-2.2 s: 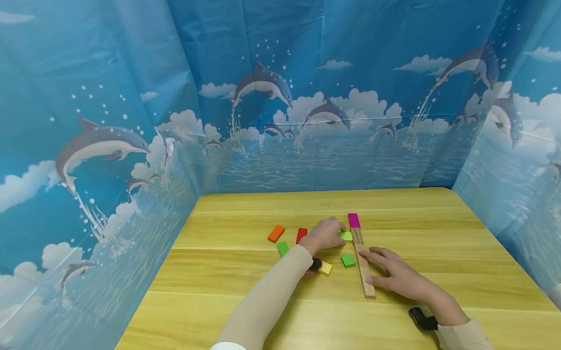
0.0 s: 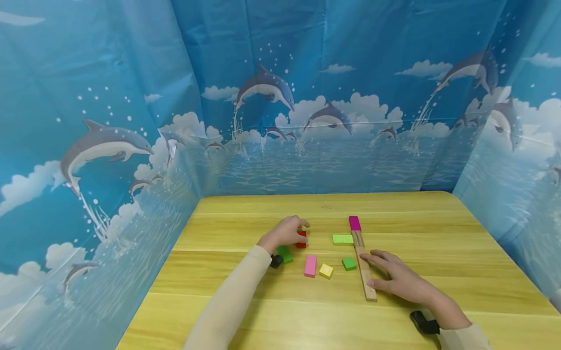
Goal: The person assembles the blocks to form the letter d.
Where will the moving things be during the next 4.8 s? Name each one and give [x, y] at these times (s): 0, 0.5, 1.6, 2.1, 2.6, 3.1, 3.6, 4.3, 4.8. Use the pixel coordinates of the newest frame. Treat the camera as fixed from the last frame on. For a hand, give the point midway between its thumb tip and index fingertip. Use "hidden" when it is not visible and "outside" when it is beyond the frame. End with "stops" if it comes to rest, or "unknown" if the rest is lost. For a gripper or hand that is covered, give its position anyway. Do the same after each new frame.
red rectangular block: [302, 239] [301, 238] [301, 238] [305, 236] [313, 237] [319, 240] [323, 242] stops
left hand: [318, 234] [315, 238] [314, 239] [317, 236] [325, 237] [330, 240] [331, 239] [336, 242] [336, 242]

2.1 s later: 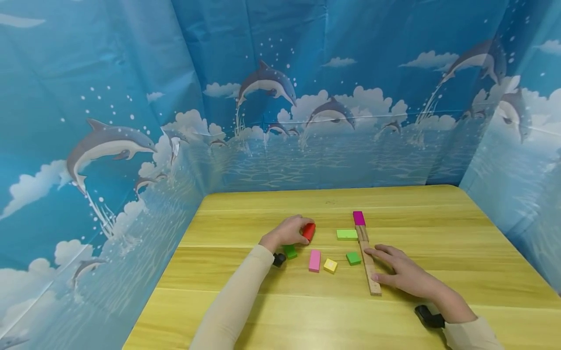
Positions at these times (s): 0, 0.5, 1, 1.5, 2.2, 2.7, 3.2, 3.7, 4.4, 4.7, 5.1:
red rectangular block: [309, 232] [317, 233] [323, 236] [326, 238] stops
left hand: [320, 232] [329, 233] [334, 236] [334, 235] [339, 238] [340, 238] [340, 238] [334, 232] [320, 226] [312, 226] [299, 226]

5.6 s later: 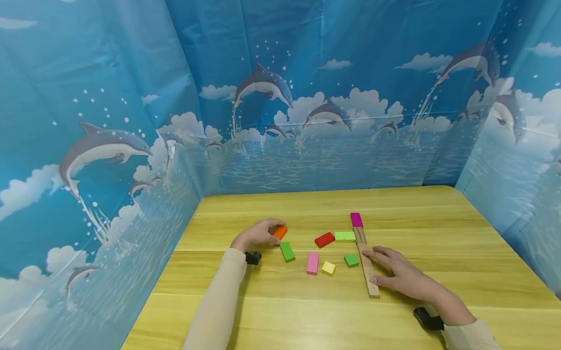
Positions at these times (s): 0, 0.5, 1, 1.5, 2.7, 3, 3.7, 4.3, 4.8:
orange rectangular block: [279, 233] [278, 234] [280, 234] [281, 231] [299, 235] [302, 238] [307, 247] stops
left hand: [292, 233] [290, 235] [292, 234] [294, 230] [312, 235] [315, 240] [319, 249] stops

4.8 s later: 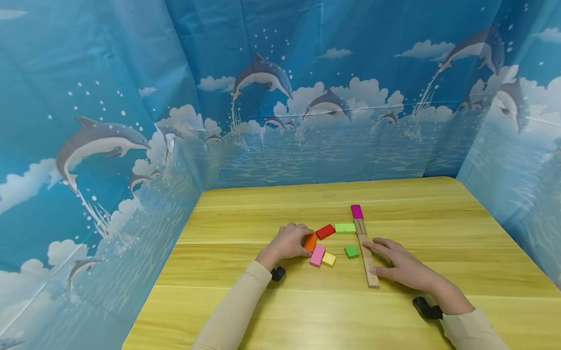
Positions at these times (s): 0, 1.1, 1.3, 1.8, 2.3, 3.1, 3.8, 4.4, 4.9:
left hand: [322, 244] [324, 246] [324, 246] [322, 243] [333, 256] [334, 259] [334, 258] [329, 258] [326, 261]

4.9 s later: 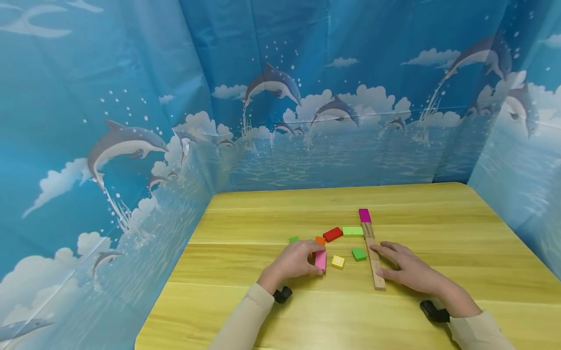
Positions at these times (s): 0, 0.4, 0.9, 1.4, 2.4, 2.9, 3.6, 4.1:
left hand: [333, 261] [334, 264] [333, 265] [332, 269] [329, 267] [330, 267] [321, 253] [307, 248]

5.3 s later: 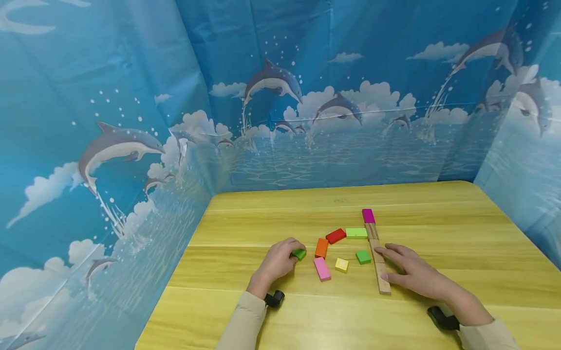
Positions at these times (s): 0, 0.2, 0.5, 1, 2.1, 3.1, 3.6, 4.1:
long green rectangular block: [298, 253] [298, 253] [298, 254] [300, 253] [320, 259] [336, 275] [343, 283] [344, 286]
left hand: [310, 254] [311, 254] [312, 255] [315, 254] [336, 261] [354, 279] [359, 286] [358, 284]

